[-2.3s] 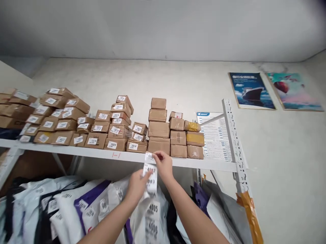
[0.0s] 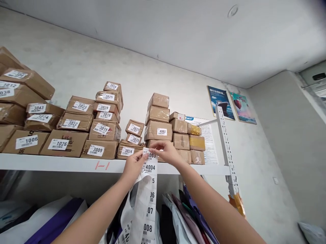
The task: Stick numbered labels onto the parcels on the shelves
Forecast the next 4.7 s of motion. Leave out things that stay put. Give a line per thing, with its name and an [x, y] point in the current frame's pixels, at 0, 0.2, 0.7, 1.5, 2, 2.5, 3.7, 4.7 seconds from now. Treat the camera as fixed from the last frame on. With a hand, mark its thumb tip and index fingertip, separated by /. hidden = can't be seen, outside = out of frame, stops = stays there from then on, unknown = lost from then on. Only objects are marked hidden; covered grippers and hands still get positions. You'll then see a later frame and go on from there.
long strip of numbered labels: [148, 202] [149, 199] [155, 189] [147, 179] [147, 180] [150, 179] [161, 199] [191, 213]
label 4003: [151, 155] [154, 152] [154, 142] [160, 114] stops
label 4004: [149, 167] [152, 162] [157, 151] [149, 140] [153, 139] [157, 128] [160, 100] [160, 100]
label 4005: hidden hidden hidden [149, 151] [152, 150] [155, 140] [162, 175] [183, 157]
label 4006: hidden hidden hidden [150, 162] [152, 156] [154, 150] [163, 189] [184, 177]
label 4007: hidden hidden hidden [149, 174] [151, 167] [153, 160] [164, 204] [194, 189]
label 4008: [147, 228] [147, 222] [148, 208] [149, 188] [153, 179] [156, 171] hidden [189, 203]
label 4009: hidden hidden hidden [148, 203] [152, 192] [155, 183] hidden hidden
left hand: [150, 153]/[150, 157] [153, 147]/[149, 158] [159, 141]/[154, 148] [149, 140]/[147, 147] [151, 136]/[148, 146] [156, 143]/[153, 146] [165, 178]/[160, 181] [187, 177]/[181, 188]
right hand: [150, 147]/[150, 148] [152, 149]/[153, 150] [157, 140]/[157, 141] [158, 116]/[157, 113] [152, 136]/[155, 136] [160, 123]/[159, 125] [163, 171]/[163, 169] [186, 155]/[184, 156]

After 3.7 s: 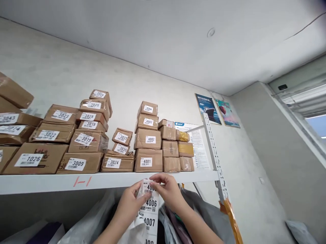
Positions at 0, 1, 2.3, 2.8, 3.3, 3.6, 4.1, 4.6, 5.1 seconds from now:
long strip of numbered labels: [148, 216] [181, 228] [186, 212] [183, 214] [180, 212] [187, 207] [177, 213] [178, 214] [183, 216]
label 4005: [150, 188] [173, 166] hidden hidden hidden [176, 163] stops
label 4006: [150, 204] [173, 187] [171, 151] stops
label 4007: [149, 222] [175, 200] [175, 167] [172, 165] [171, 161] [172, 139] [170, 134] stops
label 4008: hidden [179, 217] [178, 176] [177, 178] [174, 172] [172, 172] [168, 173] [169, 170] [175, 171]
label 4009: hidden hidden [182, 187] [181, 191] [180, 180] [179, 174] [172, 188] [174, 183] [179, 185]
label 4010: hidden hidden [187, 202] [185, 196] [183, 190] [182, 187] [175, 205] [177, 199] [182, 201]
label 4011: hidden hidden [191, 220] [189, 223] [188, 208] [187, 201] [180, 225] [181, 218] [186, 219]
left hand: [152, 191]/[148, 195] [176, 187]/[171, 200] [181, 168]/[173, 170] [177, 165]/[175, 170] [173, 158]/[168, 167] [177, 164]/[168, 174] [170, 173]/[159, 186] [170, 173]/[164, 184] [179, 174]/[174, 175]
right hand: [150, 183]/[151, 180] [176, 163]/[174, 165] [175, 149]/[173, 150] [176, 158]/[174, 160] [175, 158]/[174, 159] [176, 138]/[175, 139] [175, 136]/[174, 137] [175, 160]/[170, 157] [177, 175]/[173, 168]

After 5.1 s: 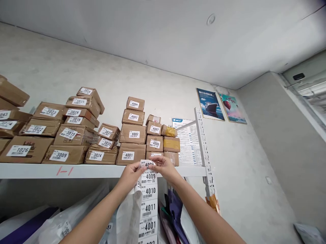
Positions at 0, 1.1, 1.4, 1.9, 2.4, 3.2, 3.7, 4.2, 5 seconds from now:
long strip of numbered labels: [148, 205] [130, 190] [130, 190] [130, 189] [129, 190] [129, 189] [128, 189] [128, 191] [135, 216]
label 4008: [148, 164] [155, 118] [153, 118] [155, 117] [155, 119] [154, 119] stops
label 4009: [150, 177] [134, 162] [133, 164] [133, 166] [133, 165] [133, 166] [132, 166] [133, 166] [141, 171]
label 4010: [150, 192] [133, 172] [132, 174] [132, 175] [132, 175] [132, 175] [132, 175] [132, 175] [139, 183]
label 4011: [149, 208] [132, 183] [131, 185] [131, 187] [131, 186] [130, 187] [130, 186] [130, 187] [138, 198]
left hand: [150, 166]/[149, 168] [132, 163]/[128, 171] [131, 167]/[130, 172] [130, 168]/[127, 176] [131, 169]/[128, 175] [130, 169]/[126, 176] [130, 169]/[125, 177] [130, 169]/[126, 176] [137, 173]/[137, 180]
right hand: [148, 168]/[149, 161] [159, 115]/[157, 116] [156, 118]/[155, 117] [158, 112]/[159, 114] [157, 118]/[158, 118] [156, 119]/[156, 117] [148, 117]/[155, 117] [152, 117]/[155, 115] [141, 174]/[140, 165]

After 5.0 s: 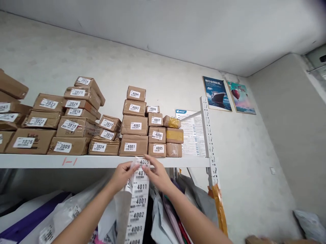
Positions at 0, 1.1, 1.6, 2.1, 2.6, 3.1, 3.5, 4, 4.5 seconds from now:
long strip of numbered labels: [138, 203] outside outside outside [194, 227] [190, 214] [190, 206] [192, 190] [196, 188]
label 4009: [143, 162] [195, 232] outside [189, 219] [175, 153] [179, 154] stops
label 4010: [142, 174] outside outside outside [189, 189] [186, 182] [184, 170] [187, 156] [189, 138]
label 4011: [141, 187] outside outside outside [187, 203] [184, 196] [182, 180] [183, 162] [187, 156]
left hand: [139, 164]/[139, 170] [195, 231]/[189, 239] outside [193, 232]/[186, 241] [186, 185]/[182, 198] [181, 177]/[176, 191] [183, 169]/[177, 171] [186, 154]/[178, 161] [188, 158]/[183, 161]
right hand: [143, 164]/[142, 156] [197, 226]/[193, 219] outside/[203, 238] [195, 222]/[197, 220] [176, 150]/[177, 151] [182, 152]/[181, 153] [182, 167]/[178, 163] [186, 150]/[183, 151] [191, 134]/[188, 134]

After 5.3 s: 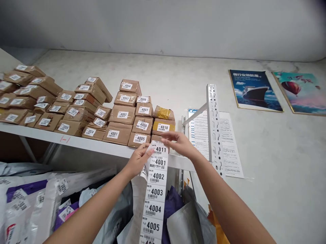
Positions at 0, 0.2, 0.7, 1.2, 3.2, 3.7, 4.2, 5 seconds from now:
long strip of numbered labels: [155, 192] [154, 194] [157, 191] [151, 196] hidden hidden hidden outside
label 4011: [160, 149] [160, 150] [157, 142] [162, 112] stops
pale grey mailer bag: hidden hidden hidden hidden outside [150, 228] outside outside
left hand: [154, 149]/[157, 158] [156, 147]/[158, 154] [156, 143]/[149, 152] [149, 166]/[145, 174] outside outside/[151, 239] [123, 236]/[125, 228] [128, 241]/[127, 243]
right hand: [160, 139]/[160, 137] [160, 146]/[161, 147] [159, 142]/[163, 142] [166, 110]/[165, 111] unknown

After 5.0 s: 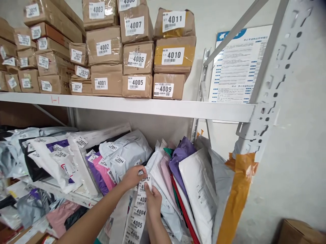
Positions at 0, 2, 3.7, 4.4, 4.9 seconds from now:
long strip of numbered labels: [139, 213] [150, 218] [168, 241] [188, 237] [187, 233]
pale grey mailer bag: [157, 178] [157, 179] [162, 185] stops
pale pink mailer bag: [167, 175] [167, 175] [168, 183] [171, 189] [165, 166]
white padded mailer: [199, 190] [199, 190] [199, 190] [209, 182] [204, 189]
left hand: [146, 175]/[145, 176] [157, 169]/[155, 165] [167, 171]/[171, 168] [170, 177]/[170, 172] [183, 185]/[185, 183]
right hand: [146, 183]/[144, 186] [154, 191]/[153, 200] [170, 207]/[171, 208] [212, 202]/[198, 193] [202, 210]/[187, 205]

